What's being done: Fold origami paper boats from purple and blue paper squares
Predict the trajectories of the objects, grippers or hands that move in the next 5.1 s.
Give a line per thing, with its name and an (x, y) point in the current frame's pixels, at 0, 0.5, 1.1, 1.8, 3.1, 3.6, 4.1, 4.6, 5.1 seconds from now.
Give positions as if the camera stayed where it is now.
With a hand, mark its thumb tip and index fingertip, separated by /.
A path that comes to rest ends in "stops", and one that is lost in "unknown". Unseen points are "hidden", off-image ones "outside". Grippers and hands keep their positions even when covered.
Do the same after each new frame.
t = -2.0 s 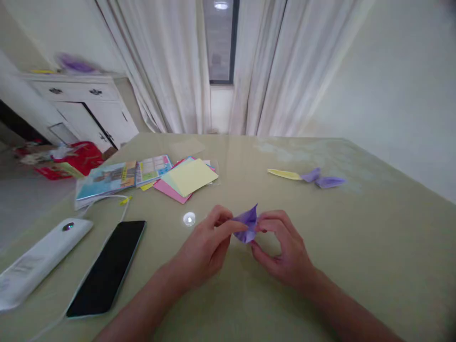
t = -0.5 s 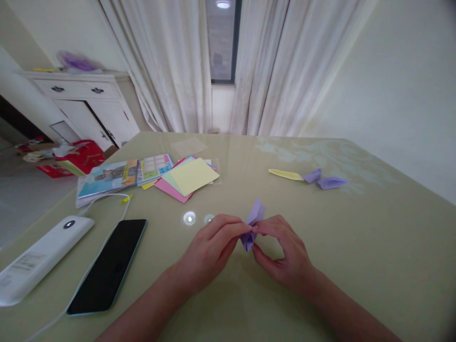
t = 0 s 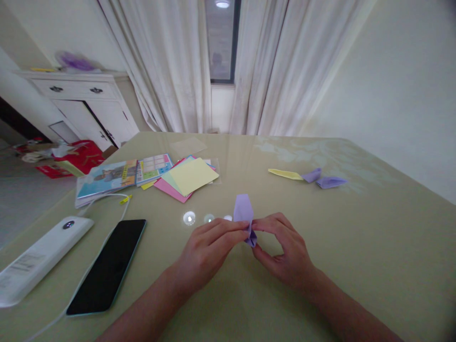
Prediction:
purple origami paper boat: (246, 220) (248, 223) (248, 227) (248, 229) (251, 227) (249, 227) (250, 224) (254, 222) (256, 224)
left hand: (237, 238)/(251, 235) (239, 232)/(248, 226) (238, 232)/(247, 227) (234, 231)/(243, 227) (238, 238)/(252, 236) stops
right hand: (257, 239)/(251, 229) (255, 238)/(253, 224) (251, 242)/(250, 228) (253, 239)/(258, 236) (259, 232)/(253, 232) (251, 250)/(251, 231) (255, 241)/(252, 236) stops

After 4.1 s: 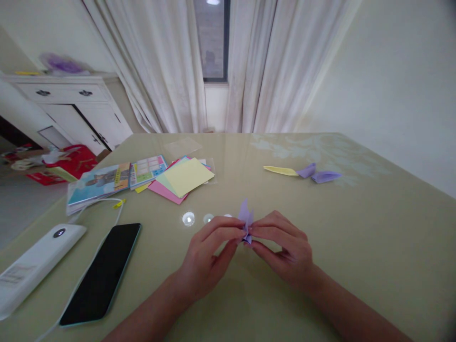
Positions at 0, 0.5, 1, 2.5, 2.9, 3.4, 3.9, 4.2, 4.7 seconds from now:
purple origami paper boat: (246, 222) (250, 220) (252, 222) (252, 223) (252, 214) stops
left hand: (236, 238)/(246, 235) (239, 241)/(249, 234) (238, 239)/(247, 237) (233, 241)/(248, 236) (235, 242)/(246, 235) (234, 243)/(245, 242) (234, 243)/(246, 240) (233, 243)/(244, 238) (220, 234)/(225, 231)
right hand: (251, 240)/(247, 234) (251, 238)/(248, 235) (250, 240)/(248, 236) (254, 232)/(250, 235) (253, 237)/(247, 228) (248, 245)/(248, 235) (249, 242)/(246, 239) (247, 240)/(244, 237) (285, 214)/(283, 196)

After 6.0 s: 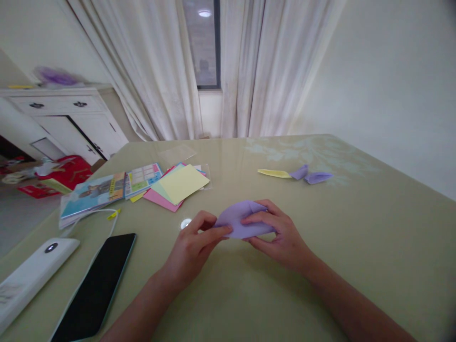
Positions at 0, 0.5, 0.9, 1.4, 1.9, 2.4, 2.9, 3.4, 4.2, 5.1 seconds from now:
purple origami paper boat: (241, 219) (240, 220) (240, 219) (238, 222) (236, 220) (235, 223) (236, 224) (235, 226) stops
left hand: (223, 234)/(233, 229) (224, 232)/(231, 227) (224, 231)/(227, 228) (222, 230)/(227, 228) (224, 230)/(223, 226) (223, 232)/(224, 230) (226, 236)/(222, 236) (228, 236)/(221, 240) (228, 232)/(232, 233) (228, 236)/(236, 233)
right hand: (247, 235)/(242, 224) (245, 239)/(243, 212) (247, 233)/(249, 222) (246, 233)/(246, 225) (248, 232)/(249, 224) (248, 234)/(248, 231) (250, 232)/(244, 229) (252, 231)/(245, 227) (242, 242)/(238, 225) (247, 239)/(243, 230)

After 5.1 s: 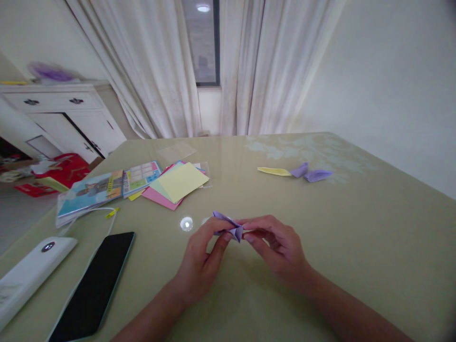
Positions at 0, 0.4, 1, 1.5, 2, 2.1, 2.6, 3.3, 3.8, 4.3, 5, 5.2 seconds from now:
purple origami paper boat: (232, 226) (233, 232) (230, 236) (232, 247) (231, 254) (230, 256) (225, 254) (223, 229) (228, 221) (232, 206) (236, 216) (239, 217)
left hand: (227, 234)/(236, 231) (233, 238)/(238, 231) (234, 235)/(236, 231) (235, 235)/(236, 234) (240, 242)/(238, 242) (241, 243)/(238, 248) (236, 241)/(234, 239) (233, 235)/(233, 239) (230, 234)/(232, 232) (215, 224)/(211, 209) (219, 229)/(217, 216) (226, 233)/(225, 221)
right hand: (247, 237)/(243, 228) (244, 235)/(241, 229) (244, 238)/(242, 237) (248, 235)/(238, 229) (244, 241)/(244, 239) (242, 243)/(244, 241) (239, 239)/(242, 242) (232, 248)/(236, 242) (242, 230)/(241, 223) (256, 216)/(254, 217) (258, 216)/(256, 218) (252, 222)/(249, 214)

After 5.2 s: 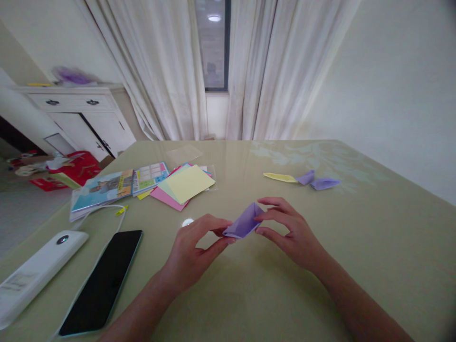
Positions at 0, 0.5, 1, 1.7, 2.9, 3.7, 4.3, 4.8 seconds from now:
purple origami paper boat: (244, 221) (250, 229) (248, 237) (243, 240) (252, 221) (245, 214) (242, 218) (245, 226)
left hand: (232, 237)/(231, 225) (243, 243)/(241, 237) (243, 242)/(244, 236) (246, 247)/(245, 226) (237, 243)/(244, 226) (224, 226)/(230, 227) (226, 226)/(227, 221) (235, 252)/(232, 209)
right hand: (257, 227)/(254, 219) (252, 241)/(245, 240) (253, 236)/(249, 239) (251, 241)/(248, 246) (252, 242)/(248, 243) (264, 220)/(263, 210) (259, 227)/(259, 224) (262, 227)/(266, 228)

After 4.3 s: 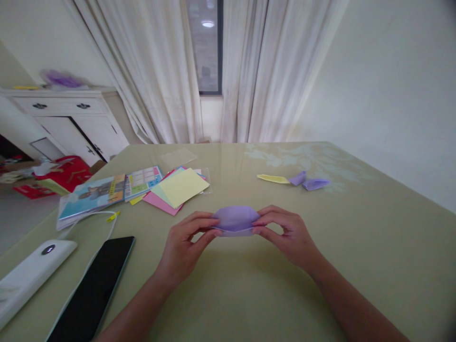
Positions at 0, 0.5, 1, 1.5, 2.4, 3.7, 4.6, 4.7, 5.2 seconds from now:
purple origami paper boat: (236, 220) (239, 228) (239, 230) (243, 237) (230, 232) (239, 246) (243, 242) (243, 241) (240, 240)
left hand: (220, 229)/(221, 223) (229, 255)/(225, 212) (224, 243)/(229, 224) (232, 253)/(234, 229) (222, 241)/(225, 227) (225, 254)/(229, 252) (222, 247)/(226, 248) (221, 246)/(226, 245) (222, 246)/(227, 243)
right hand: (252, 229)/(252, 225) (254, 228)/(259, 229) (247, 251)/(248, 218) (243, 260)/(248, 208) (249, 241)/(246, 243) (256, 249)/(251, 251) (261, 249)/(256, 238) (260, 248)/(255, 236) (256, 243)/(253, 249)

